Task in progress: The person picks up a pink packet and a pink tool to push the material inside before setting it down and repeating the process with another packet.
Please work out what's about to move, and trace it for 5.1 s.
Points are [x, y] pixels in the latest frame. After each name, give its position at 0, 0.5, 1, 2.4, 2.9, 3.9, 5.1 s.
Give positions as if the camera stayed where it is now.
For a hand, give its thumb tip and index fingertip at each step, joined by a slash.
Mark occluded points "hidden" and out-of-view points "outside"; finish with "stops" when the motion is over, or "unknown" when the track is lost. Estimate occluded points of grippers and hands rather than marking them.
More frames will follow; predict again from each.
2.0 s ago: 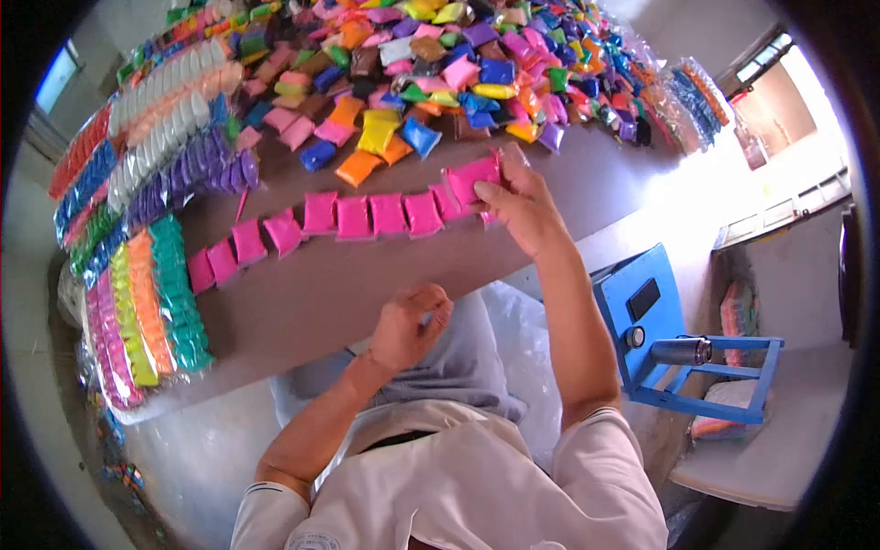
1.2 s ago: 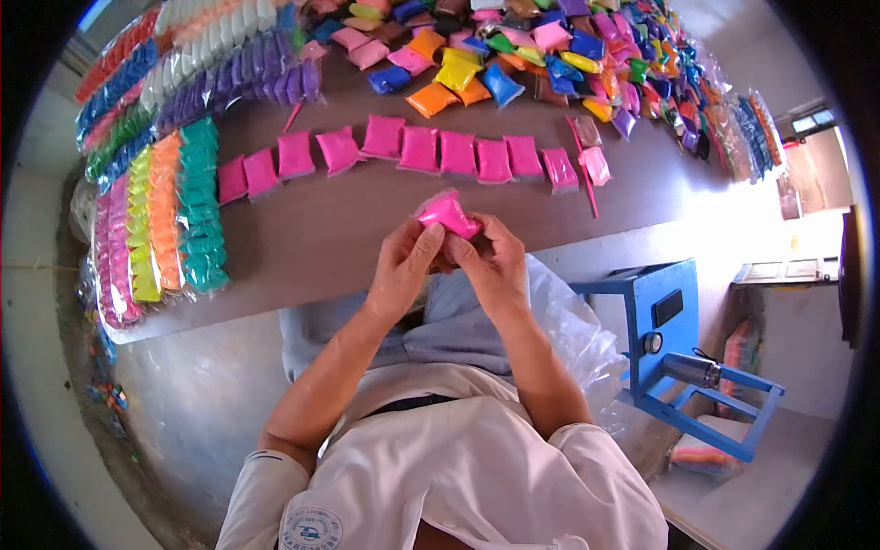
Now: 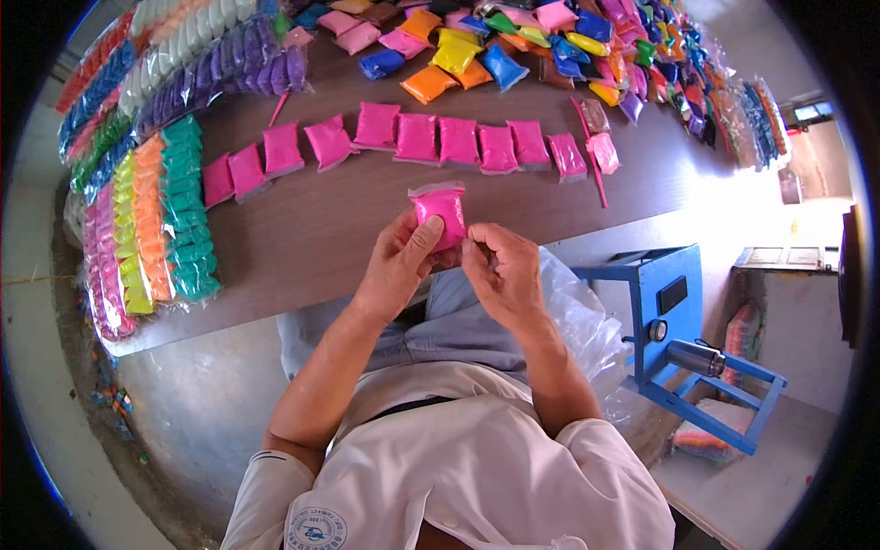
bright pink clay packet: [439, 214] [444, 220] [440, 232] [446, 245] stops
thin pink plastic sculpting tool: [598, 180] [598, 180] [598, 180] [598, 180] [602, 150] [600, 182] [600, 183]
pale pink clay packet: [604, 153] [604, 153] [604, 153] [604, 153] [607, 128] [631, 131] hidden
small brown clay packet: [595, 115] [595, 115] [595, 115] [595, 115] [596, 98] stops
left hand: [431, 218]/[452, 219] [428, 215]/[453, 223] [437, 226]/[453, 222] [444, 224]/[461, 235] stops
right hand: [466, 248]/[468, 239] [477, 200]/[474, 200] [471, 210]/[467, 211] [601, 180]/[608, 176] [605, 152]/[608, 151] [626, 139]/[629, 144] [613, 182]/[621, 185]

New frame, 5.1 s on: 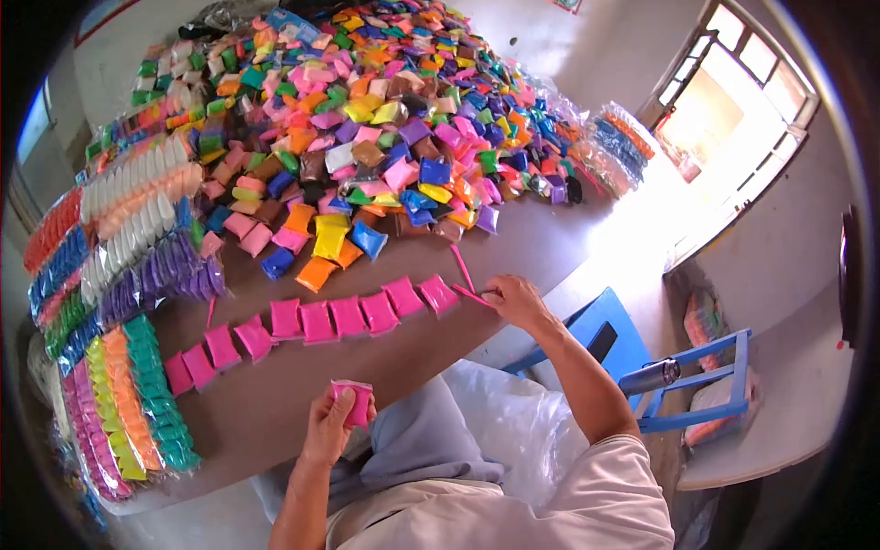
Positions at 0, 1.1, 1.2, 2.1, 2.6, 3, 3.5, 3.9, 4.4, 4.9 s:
bright pink clay packet: [352, 401] [325, 382] [326, 382] [333, 387] stops
pink plastic sculpting tool with flat tip: [462, 267] [462, 267] [462, 267] [462, 267] [443, 275] [339, 358] [294, 380] [310, 370] [289, 376] [286, 379]
thin pink plastic sculpting tool: [477, 298] [438, 330] [435, 332] [503, 250] stops
left hand: [344, 389]/[363, 391] [315, 368]/[331, 372] [317, 367]/[332, 373] [330, 372]/[340, 378] [325, 371]/[336, 380] [321, 372]/[336, 379] [320, 372]/[336, 380] [319, 373]/[337, 382] [319, 372]/[335, 392] [321, 375]/[335, 394]
right hand: [484, 295]/[494, 293] [440, 327]/[440, 326] [437, 328]/[438, 329] [505, 258]/[515, 260] [469, 274]/[476, 268] [453, 328]/[441, 317] [400, 330]/[380, 348] [360, 347]/[363, 355] [370, 337]/[358, 353] [350, 348]/[349, 354]

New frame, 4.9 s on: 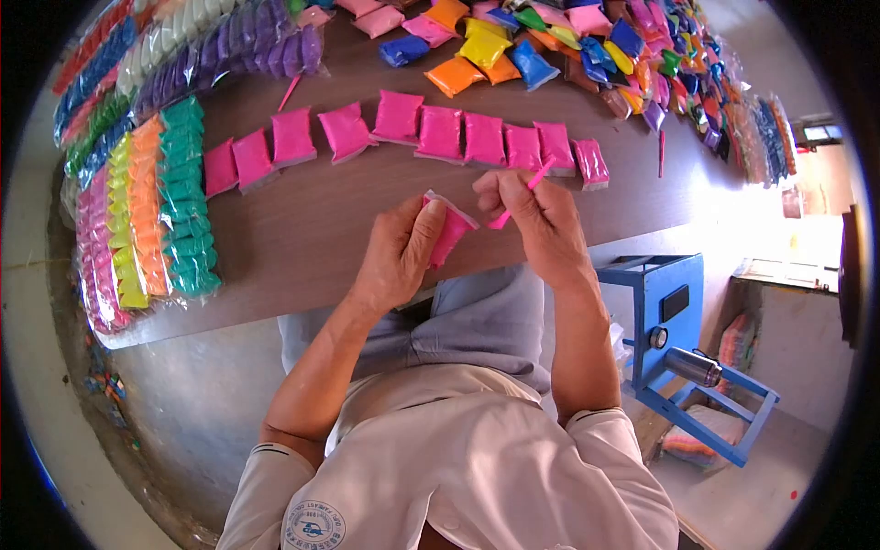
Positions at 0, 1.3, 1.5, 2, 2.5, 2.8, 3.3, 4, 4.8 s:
pink plastic sculpting tool with flat tip: [523, 192] [494, 201] [493, 202] [497, 204] [502, 207] [504, 207] [511, 208] stops
left hand: [436, 203]/[439, 235] [443, 210]/[439, 234] stops
right hand: [504, 180]/[487, 188] [458, 209]/[457, 219] [455, 211]/[458, 221] [458, 221]/[465, 224] [462, 228]/[470, 227] [466, 228]/[474, 227] [477, 224]/[481, 229] [477, 217]/[477, 232] [473, 218]/[477, 233]

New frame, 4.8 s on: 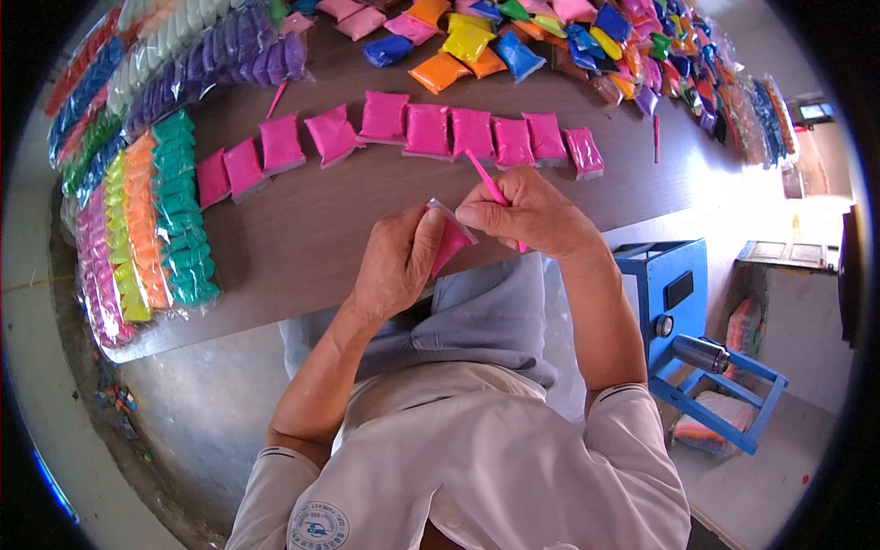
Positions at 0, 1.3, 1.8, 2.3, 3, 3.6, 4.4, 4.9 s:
right hand: [461, 215]/[467, 230] [456, 211]/[468, 234] [453, 214]/[468, 234] [453, 218]/[463, 234] [459, 221]/[461, 237] [471, 224]/[463, 236] [468, 227]/[461, 235] [475, 226]/[462, 233]

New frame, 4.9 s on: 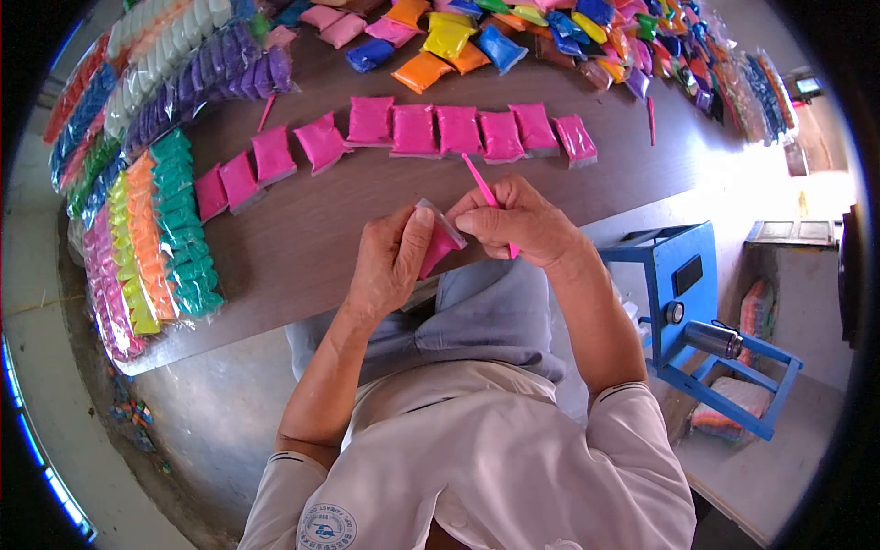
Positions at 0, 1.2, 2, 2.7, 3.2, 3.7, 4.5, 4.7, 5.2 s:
pink plastic sculpting tool with flat tip: [491, 203] [489, 203] [489, 200] [488, 205] [496, 197] [493, 180] [496, 192] [488, 193] [489, 204]
left hand: [426, 209]/[430, 239] [426, 209]/[429, 239] [448, 222]/[441, 237] [435, 215]/[428, 241] [432, 219]/[427, 241] [430, 217]/[427, 243] [443, 213]/[444, 229] [440, 214]/[433, 238] [438, 215]/[429, 241]
right hand: [462, 221]/[451, 229] [454, 223]/[450, 232] [459, 226]/[454, 228] [458, 229]/[457, 238] [464, 193]/[455, 216] [486, 157]/[466, 200] [479, 197]/[471, 209] [472, 202]/[470, 222] [477, 213]/[469, 237]

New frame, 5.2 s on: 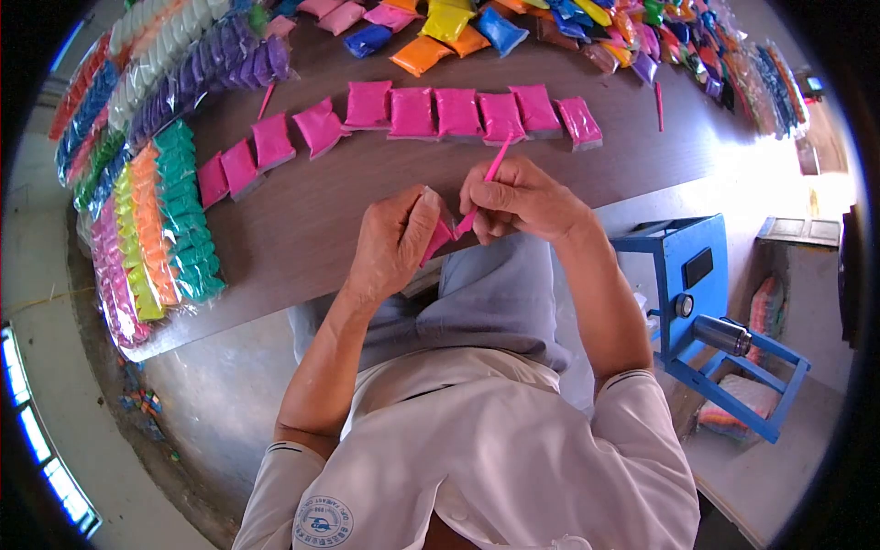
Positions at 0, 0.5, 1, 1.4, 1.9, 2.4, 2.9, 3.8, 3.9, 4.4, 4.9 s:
pink plastic sculpting tool with flat tip: [485, 184] [498, 197] [522, 193] [506, 185] [489, 173] [487, 171] [487, 170] [493, 167] [490, 162] [490, 166] [486, 174]
right hand: [472, 193]/[466, 219] [485, 195]/[473, 217] [511, 186]/[493, 200] [487, 185]/[478, 196] [472, 175]/[462, 186] [468, 173]/[461, 188] [463, 174]/[459, 187] [478, 174]/[473, 189] [472, 166]/[469, 183] [472, 172]/[468, 188] [466, 183]/[466, 197]

